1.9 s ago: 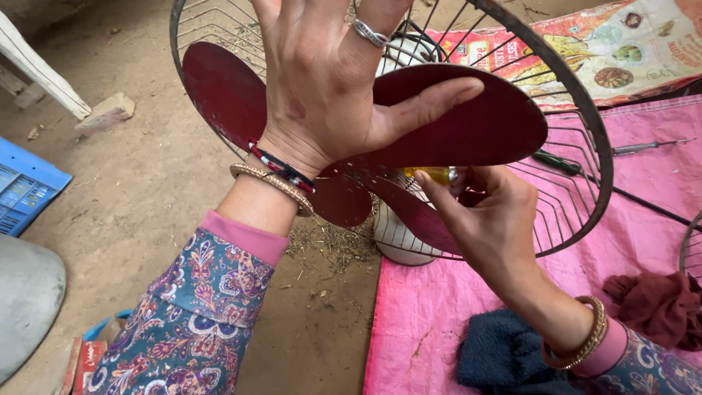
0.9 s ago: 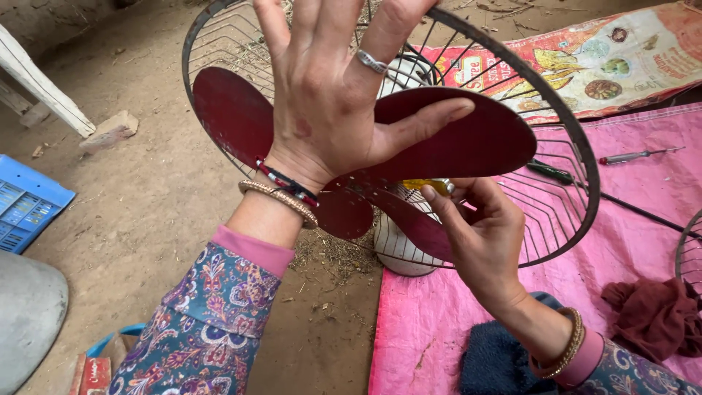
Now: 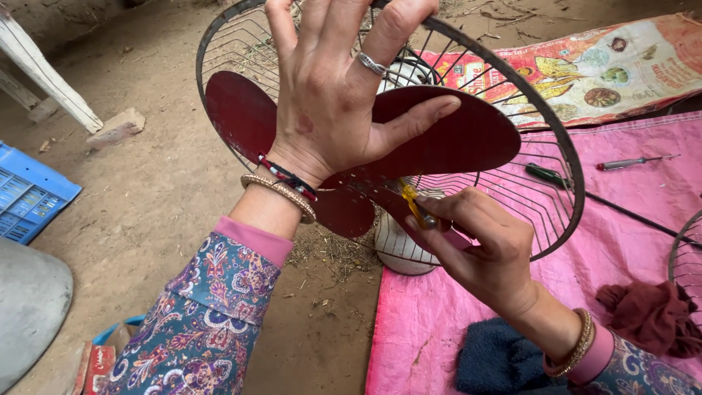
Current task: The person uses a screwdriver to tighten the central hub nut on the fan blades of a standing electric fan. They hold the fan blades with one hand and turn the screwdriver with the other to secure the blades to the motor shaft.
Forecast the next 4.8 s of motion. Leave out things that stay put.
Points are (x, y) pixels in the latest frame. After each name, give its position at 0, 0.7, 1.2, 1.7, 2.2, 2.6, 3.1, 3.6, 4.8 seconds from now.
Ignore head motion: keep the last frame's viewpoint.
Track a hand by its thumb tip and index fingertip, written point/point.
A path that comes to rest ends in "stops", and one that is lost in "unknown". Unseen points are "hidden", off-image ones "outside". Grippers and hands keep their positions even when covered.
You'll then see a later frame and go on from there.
yellow-handled screwdriver: (414, 201) (398, 196) (406, 196) (383, 228) (437, 210) (439, 188) (380, 182) (372, 177) (366, 167)
left hand: (456, 102)/(423, 2) (459, 113)/outside (450, 117)/outside (460, 112)/outside (370, 74)/(390, 8) (384, 106)/(403, 17) (363, 106)/(402, 14) (395, 113)/(403, 12) (421, 72)/(406, 9)
right hand: (416, 220)/(427, 205) (392, 210)/(393, 186) (412, 214)/(413, 192) (384, 259)/(382, 234) (454, 220)/(462, 197) (463, 207)/(473, 181) (397, 210)/(389, 182) (381, 203)/(374, 176) (384, 200)/(374, 174)

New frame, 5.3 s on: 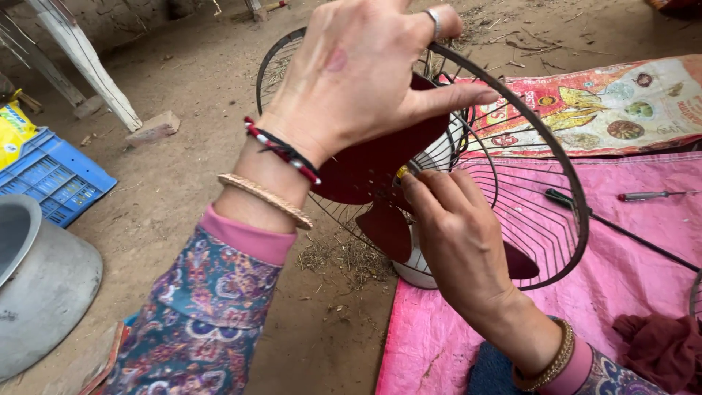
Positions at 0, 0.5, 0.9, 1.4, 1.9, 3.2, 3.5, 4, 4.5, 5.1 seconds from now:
yellow-handled screwdriver: (403, 173) (406, 180) (405, 184) (398, 177) (407, 177) (424, 171) stops
left hand: (473, 95)/(444, 31) (410, 110)/(430, 21) (429, 113)/(431, 23) (421, 109)/(436, 22) (429, 108)/(438, 13) (428, 109)/(442, 18) stops
right hand: (420, 211)/(409, 175) (417, 203)/(413, 182) (413, 213)/(408, 191) (403, 205)/(402, 190) (409, 190)/(421, 180) (431, 180)/(454, 178) (435, 178)/(455, 174) (429, 178)/(456, 177) (427, 176)/(456, 177) (438, 176)/(449, 172)

